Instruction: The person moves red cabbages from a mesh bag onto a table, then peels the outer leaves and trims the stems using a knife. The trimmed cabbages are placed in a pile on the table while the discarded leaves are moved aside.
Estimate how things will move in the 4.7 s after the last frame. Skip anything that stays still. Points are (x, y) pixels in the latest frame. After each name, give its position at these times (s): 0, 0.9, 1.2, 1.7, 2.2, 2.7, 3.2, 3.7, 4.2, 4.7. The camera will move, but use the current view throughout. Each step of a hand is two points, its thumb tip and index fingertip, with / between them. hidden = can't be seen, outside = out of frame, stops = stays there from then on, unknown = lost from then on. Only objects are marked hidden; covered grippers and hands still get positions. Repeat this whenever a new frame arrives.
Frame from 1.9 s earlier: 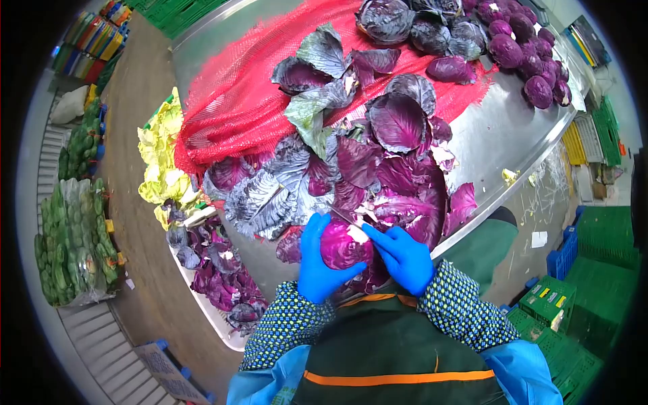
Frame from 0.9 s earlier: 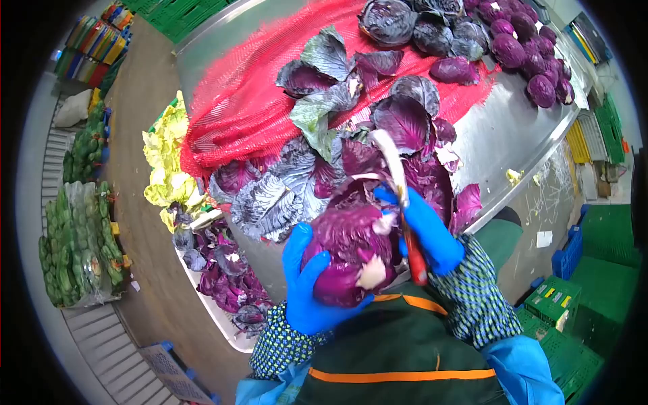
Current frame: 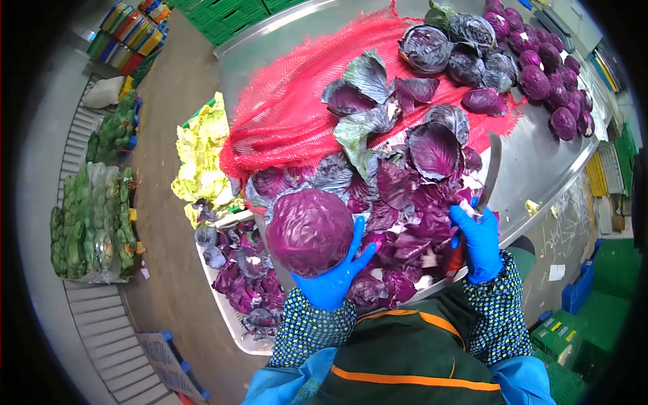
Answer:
curved knife with red handle: (478, 208) (555, 169) hidden hidden hidden hidden (445, 221) (508, 144) (461, 168) (391, 237)
red cabbage: (309, 232) (559, 136) hidden hidden hidden hidden hidden hidden hidden hidden
red cabbage: (424, 49) (424, 49) (424, 49) (424, 49) (424, 49) (424, 49) (424, 49) (455, 122) (404, 178) (366, 243)
red cabbage: (466, 65) (466, 65) (466, 65) (466, 65) (466, 65) (466, 65) (466, 65) (399, 111) (290, 132) (290, 132)
red mesh bag: (299, 106) (299, 106) (299, 106) (299, 106) (299, 106) (299, 106) (299, 106) (313, 107) (317, 137) (317, 137)
large leafy red cabbage: (472, 32) (472, 32) (472, 32) (472, 32) (472, 32) (472, 32) (472, 32) (395, 59) (347, 92) (347, 92)
leafy red cabbage: hidden hidden hidden hidden hidden hidden hidden (441, 68) (417, 90) (417, 90)
small red cabbage with green leaf: hidden hidden hidden hidden hidden hidden (438, 14) (445, 26) (445, 37) (445, 37)
heap of loose cabbage leaves: (390, 197) (390, 197) (390, 197) (393, 218) (317, 253) (250, 275) (246, 262) stops
cluster of outer cabbage leaves: (360, 99) (360, 99) (360, 99) (360, 99) (360, 99) (360, 99) (377, 104) (268, 138) (244, 116) (244, 116)
left hand: (301, 237)/(331, 214) (390, 225)/(390, 214) unknown
right hand: (445, 214)/(449, 206) (574, 151)/(563, 140) unknown

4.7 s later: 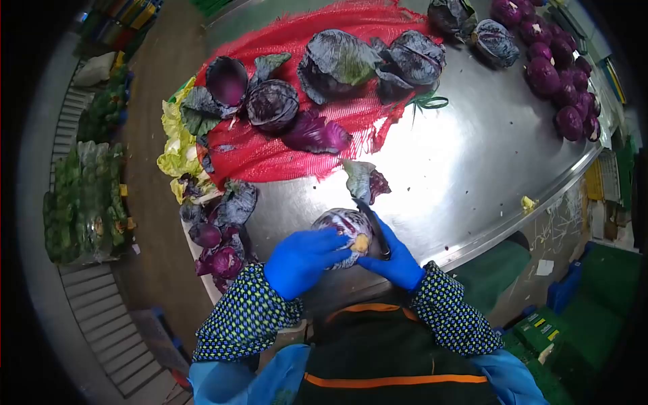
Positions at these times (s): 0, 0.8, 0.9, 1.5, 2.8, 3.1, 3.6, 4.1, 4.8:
curved knife with red handle: (375, 225) (380, 199) (376, 198) (378, 218) (387, 242) (417, 230) (371, 220) (356, 213) hidden
red cabbage: (342, 237) (353, 193) (354, 191) (335, 242) (315, 228) (335, 235) (339, 222) stops
left hand: (325, 266)/(351, 251) (363, 210)/(335, 167) (363, 210)/(334, 167) (299, 232)/(255, 205) (322, 236)/(295, 211) (354, 255)/(316, 207) (358, 242)/(329, 202) stops
right hand: (361, 254)/(367, 219) (387, 218)/(392, 194) (383, 214)/(388, 196) (368, 242)/(374, 222) (388, 257)/(391, 251) (402, 241)/(412, 207) (383, 229)/(378, 207) (377, 234)/(368, 213) (367, 217)/(362, 194)

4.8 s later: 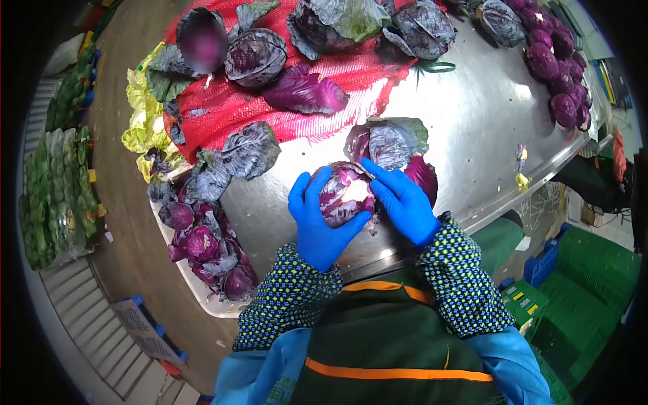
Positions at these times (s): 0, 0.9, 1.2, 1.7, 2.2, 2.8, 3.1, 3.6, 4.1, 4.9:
curved knife with red handle: hidden (430, 172) (459, 175) (458, 153) (388, 219) (421, 188) (423, 200) (424, 200) (387, 204) (405, 234)
red cabbage: (345, 194) (327, 238) (316, 240) (368, 242) (383, 221) (382, 254) (366, 244) (344, 251) (333, 247) (324, 244)
left hand: (361, 217)/(323, 171) (304, 255)/(287, 196) (280, 205)/(318, 185) (371, 256)/(351, 206) (386, 240)/(353, 191) (375, 281)/(338, 217) (375, 263)/(318, 212) (308, 250)/(309, 208) (337, 265)/(279, 207) (294, 225)/(330, 205)
right hand: (374, 188)/(368, 161) (409, 193)/(405, 193) (450, 165)/(444, 151) (450, 157)/(474, 128) (409, 248)/(401, 226) (407, 195)/(404, 195) (407, 226)/(414, 212) (410, 219)/(407, 215) (366, 251)/(378, 218) (393, 259)/(396, 198)

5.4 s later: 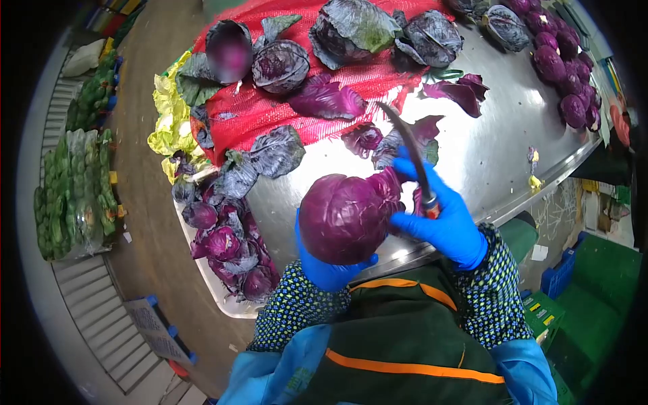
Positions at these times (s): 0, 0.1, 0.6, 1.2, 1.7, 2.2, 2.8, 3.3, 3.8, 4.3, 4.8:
curved knife with red handle: (421, 177) (391, 176) (386, 211) (459, 181) (448, 179) (520, 174) (445, 161) (383, 191) (404, 188) (416, 214) (427, 182)
red cabbage: (344, 219) (342, 215) (334, 220) (323, 228) (335, 223) (532, 111) (549, 79) stops
red cabbage: (279, 67) (279, 67) (279, 67) (279, 67) (279, 67) (281, 67) (355, 188) (367, 185) (372, 206) (387, 207) (395, 204)
left hand: (336, 227)/(354, 202) (335, 212)/(362, 199) (304, 220)/(339, 193) (334, 220)/(369, 221) (308, 200)/(361, 184) (261, 49)/(284, 64) (366, 222)/(341, 155) (382, 211)/(345, 157) (334, 212)/(321, 194) (402, 228)/(365, 178) (410, 225)/(374, 175)
right hand: (401, 211)/(407, 164) (382, 231)/(374, 181) (387, 242)/(383, 212) (433, 186)/(438, 168) (416, 200)/(402, 164) (530, 158)/(511, 143) (437, 191)/(441, 161) (398, 213)/(399, 190) (383, 224)/(399, 183) (426, 234)/(421, 205) (433, 196)/(433, 173)

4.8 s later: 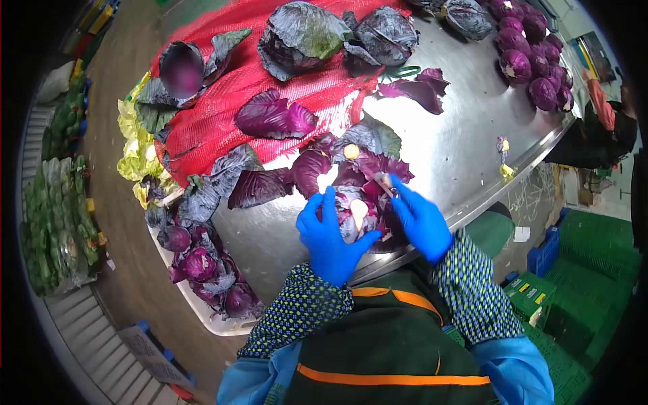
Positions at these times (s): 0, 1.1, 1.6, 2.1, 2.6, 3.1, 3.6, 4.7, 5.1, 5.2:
curved knife with red handle: (387, 188) (389, 207) (377, 216) (375, 206) (368, 212) (388, 190) (398, 214) (399, 235) (407, 199) (410, 199)
red cabbage: (354, 215) (354, 229) (347, 237) (347, 240) (353, 221) (348, 227) (347, 244) (343, 263) (316, 281) (290, 279)
left hand: (373, 234)/(328, 188) (348, 248)/(340, 237) (347, 252)/(335, 217) (303, 218)/(285, 194) (370, 245)/(331, 191) (350, 244)/(319, 197) (350, 255)/(340, 222) (297, 250)/(328, 227) (322, 306)/(303, 215) (269, 249)/(293, 207)
right hand: (394, 203)/(392, 179) (368, 232)/(377, 198) (362, 248)/(368, 195) (364, 241)/(367, 190) (390, 244)/(381, 222) (378, 206)/(379, 190) (380, 242)/(373, 198) (391, 258)/(370, 221) (381, 172)/(381, 170) (397, 170)/(406, 146)

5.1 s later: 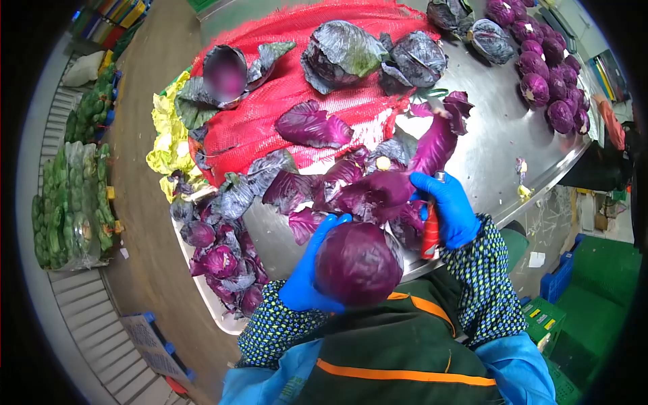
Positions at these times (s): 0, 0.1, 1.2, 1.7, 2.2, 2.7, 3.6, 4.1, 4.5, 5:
curved knife with red handle: (433, 208) (436, 207) (475, 194) (479, 196) (476, 193) (412, 229) (430, 204) (418, 243) (422, 239) (439, 216)
red cabbage: (357, 264) (338, 260) (324, 237) (458, 162) (401, 187) (377, 223) (364, 236) (377, 272) (387, 269) (397, 230)
left hand: (353, 297)/(341, 214) (311, 239)/(333, 205) (316, 223)/(346, 208) (420, 218)/(389, 149) (359, 171)/(380, 163) (388, 247)/(363, 193) (390, 274)/(330, 206) (330, 195)/(333, 198) (342, 213)/(342, 197) (410, 271)/(373, 203)
right hand: (412, 181)/(411, 180) (425, 182)/(434, 161) (444, 226)/(424, 225) (489, 167)/(463, 152) (455, 214)/(445, 168) (416, 250)/(420, 222) (422, 195)/(406, 198) (411, 278)/(385, 230) (420, 271)/(388, 229) (441, 223)/(416, 189)

